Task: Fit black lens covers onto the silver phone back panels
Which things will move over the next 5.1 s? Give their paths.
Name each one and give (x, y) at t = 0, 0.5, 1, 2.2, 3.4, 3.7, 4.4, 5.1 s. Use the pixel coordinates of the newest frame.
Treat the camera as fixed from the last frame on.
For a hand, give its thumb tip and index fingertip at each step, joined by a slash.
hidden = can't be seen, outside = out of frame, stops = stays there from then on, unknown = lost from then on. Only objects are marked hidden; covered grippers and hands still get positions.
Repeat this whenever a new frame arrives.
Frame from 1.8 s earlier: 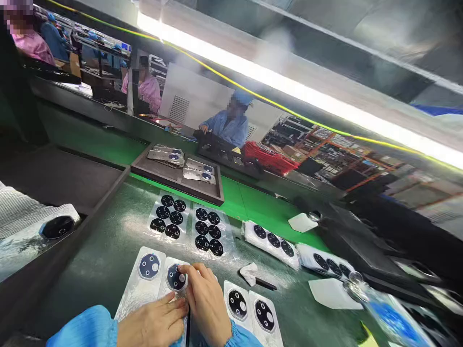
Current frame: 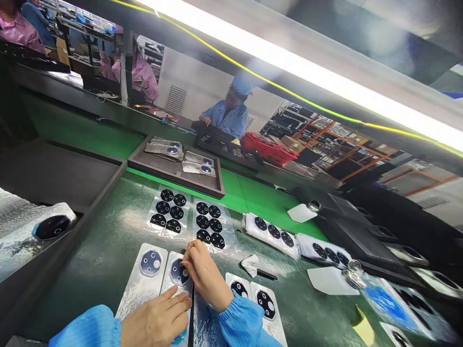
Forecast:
round blue protective film: (179, 272) (180, 271) (176, 271) (174, 251) hidden hidden hidden hidden
left hand: (184, 317)/(189, 317) (182, 318)/(189, 318) (183, 318)/(188, 321) (181, 320)/(188, 322) (134, 307)/(159, 298) (144, 311)/(158, 297) stops
right hand: (188, 261)/(185, 264) (186, 258)/(182, 259) (184, 270)/(178, 271) (182, 244)/(186, 236) (170, 270)/(153, 260) (166, 266)/(150, 264) (161, 253)/(154, 252) (157, 247)/(154, 253)

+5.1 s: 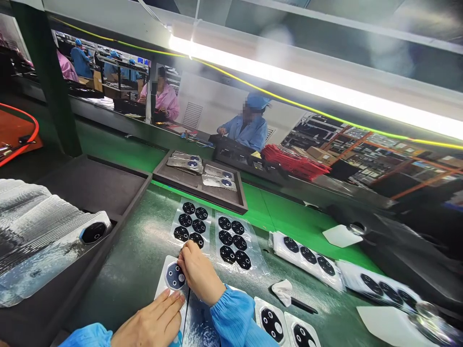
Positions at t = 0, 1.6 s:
right hand: (182, 259)/(179, 264) (173, 277)/(168, 271)

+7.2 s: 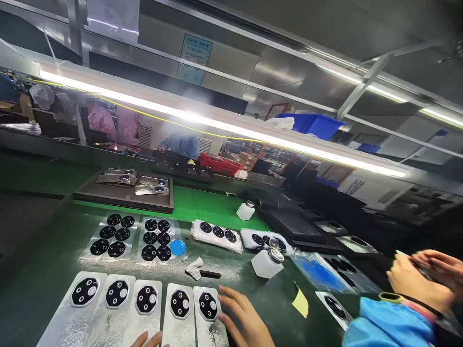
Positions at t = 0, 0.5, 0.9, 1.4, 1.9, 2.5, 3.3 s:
white wiping cloth: (195, 269) (193, 267) (205, 295) (191, 340) (189, 332) (175, 317) (180, 334)
black tweezers: (208, 274) (192, 275) hidden hidden hidden outside outside
right hand: (222, 313)/(215, 299) (197, 267)/(198, 275) (215, 295)/(212, 301) outside/(202, 314) (208, 346)/(198, 328) outside outside

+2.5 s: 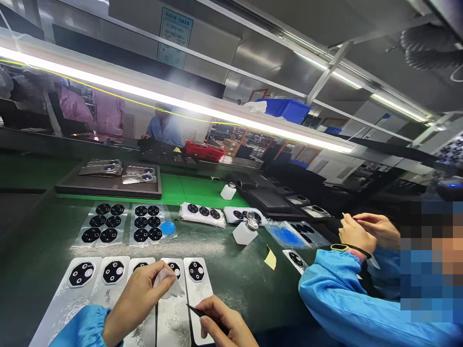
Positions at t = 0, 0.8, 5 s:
white wiping cloth: (168, 281) (173, 293) (254, 221)
right hand: (203, 312)/(196, 313) (184, 302)/(182, 317) (256, 222)/(257, 216)

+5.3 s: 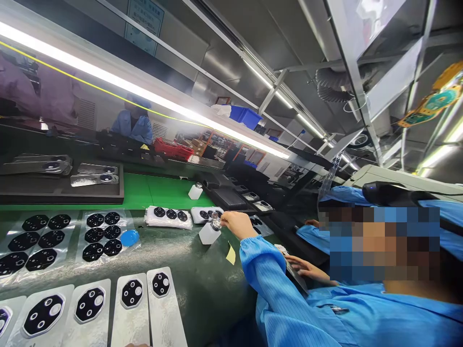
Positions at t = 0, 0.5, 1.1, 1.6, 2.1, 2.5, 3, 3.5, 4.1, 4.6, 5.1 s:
white wiping cloth: (218, 224) (218, 223) (207, 237) (165, 287) (162, 286) (162, 285) (162, 286) (163, 285) (163, 284) (222, 221) (220, 222)
right hand: (220, 224)/(221, 218) (221, 223)/(222, 218) (208, 238)/(207, 241) (171, 286)/(165, 290) (169, 282)/(164, 286) (168, 283)/(165, 288) (168, 282)/(165, 289) (170, 282)/(165, 289) (170, 280)/(166, 288) (224, 221)/(226, 215) (219, 220)/(220, 211)

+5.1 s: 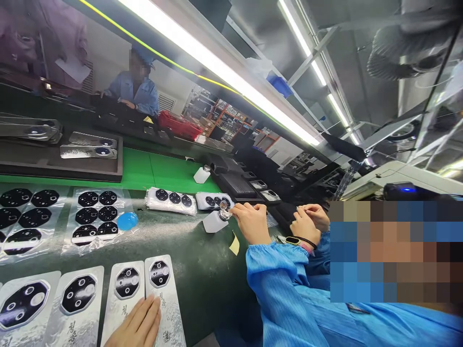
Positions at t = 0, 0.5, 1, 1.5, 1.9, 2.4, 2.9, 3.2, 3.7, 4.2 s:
white wiping cloth: (227, 211) (176, 280) (166, 284) (166, 283) (167, 284) (166, 283) (167, 283) (167, 284) (165, 283) (146, 301)
left hand: outside/(164, 313) outside/(165, 314) outside/(163, 315) outside/(163, 316) outside/(165, 316) outside/(164, 315) outside/(163, 316) outside/(165, 315) outside/(166, 315) outside/(153, 325)
right hand: (227, 208)/(229, 198) (188, 275)/(180, 276) (176, 280)/(170, 284) (175, 283)/(169, 283) (176, 283)/(170, 283) (176, 282)/(169, 284) (177, 282)/(169, 283) (177, 283)/(169, 284) (177, 282)/(169, 283) (159, 292)/(150, 296)

